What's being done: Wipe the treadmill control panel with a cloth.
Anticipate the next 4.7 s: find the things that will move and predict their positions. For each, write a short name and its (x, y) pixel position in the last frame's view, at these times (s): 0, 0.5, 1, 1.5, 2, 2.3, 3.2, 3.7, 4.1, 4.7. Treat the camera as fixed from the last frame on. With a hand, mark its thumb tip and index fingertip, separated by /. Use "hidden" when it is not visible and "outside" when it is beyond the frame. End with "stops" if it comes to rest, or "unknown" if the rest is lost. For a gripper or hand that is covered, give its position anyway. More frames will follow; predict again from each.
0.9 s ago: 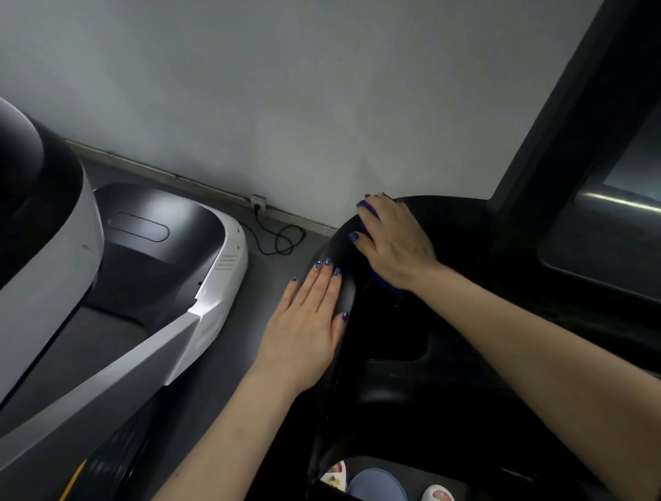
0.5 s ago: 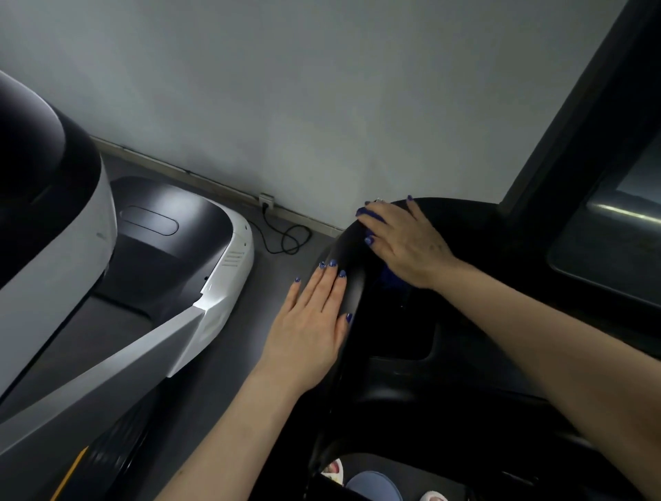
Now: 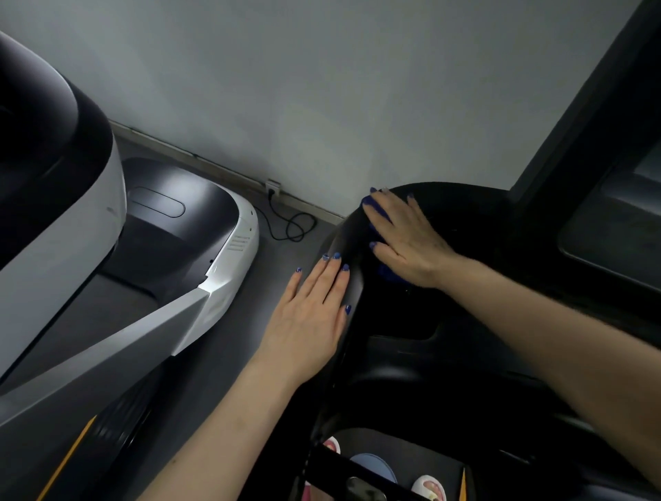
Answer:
blue cloth: (387, 246) (398, 249) (385, 257) (372, 261) (354, 294) (349, 296) (356, 299) (329, 334) (330, 362) (307, 419)
left hand: (341, 303)/(337, 269) (332, 312)/(332, 277) (326, 328)/(326, 290) (321, 339)/(321, 298) (313, 354)/(314, 313) (309, 365)/(310, 322) (298, 430)/(296, 366) (263, 469)/(273, 404) outside/(265, 423) outside/(244, 454)
right hand: (371, 240)/(368, 201) (396, 252)/(367, 210) (364, 246)/(345, 216) (344, 236)/(334, 231) (327, 272)/(314, 259) (321, 264)/(306, 236) (322, 265)/(309, 252) (307, 306)/(293, 278) (302, 336)/(285, 315) (285, 395)/(266, 359)

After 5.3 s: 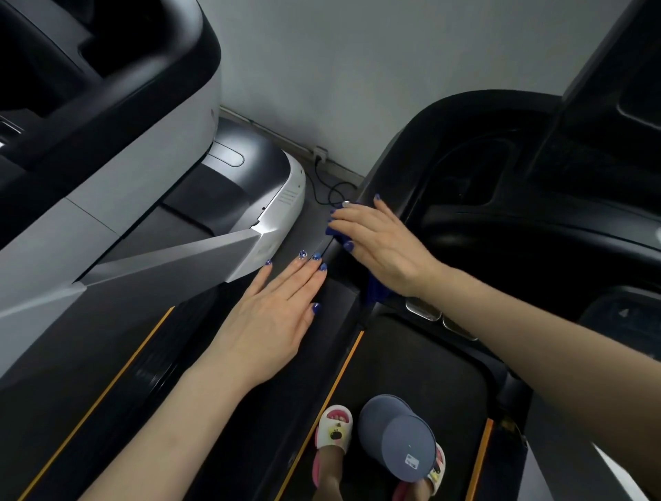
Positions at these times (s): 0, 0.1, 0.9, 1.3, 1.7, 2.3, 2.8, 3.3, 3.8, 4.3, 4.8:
blue cloth: (366, 263) (372, 261) (353, 284) (362, 279) (464, 234) hidden hidden hidden hidden outside outside
left hand: (312, 303)/(322, 265) (310, 306)/(321, 267) (305, 313)/(312, 277) (301, 308)/(310, 280) (382, 234)/(390, 205) unknown
right hand: (350, 240)/(331, 222) (357, 230)/(336, 214) (338, 266)/(317, 245) (360, 265)/(332, 242) (479, 202)/(491, 146) unknown

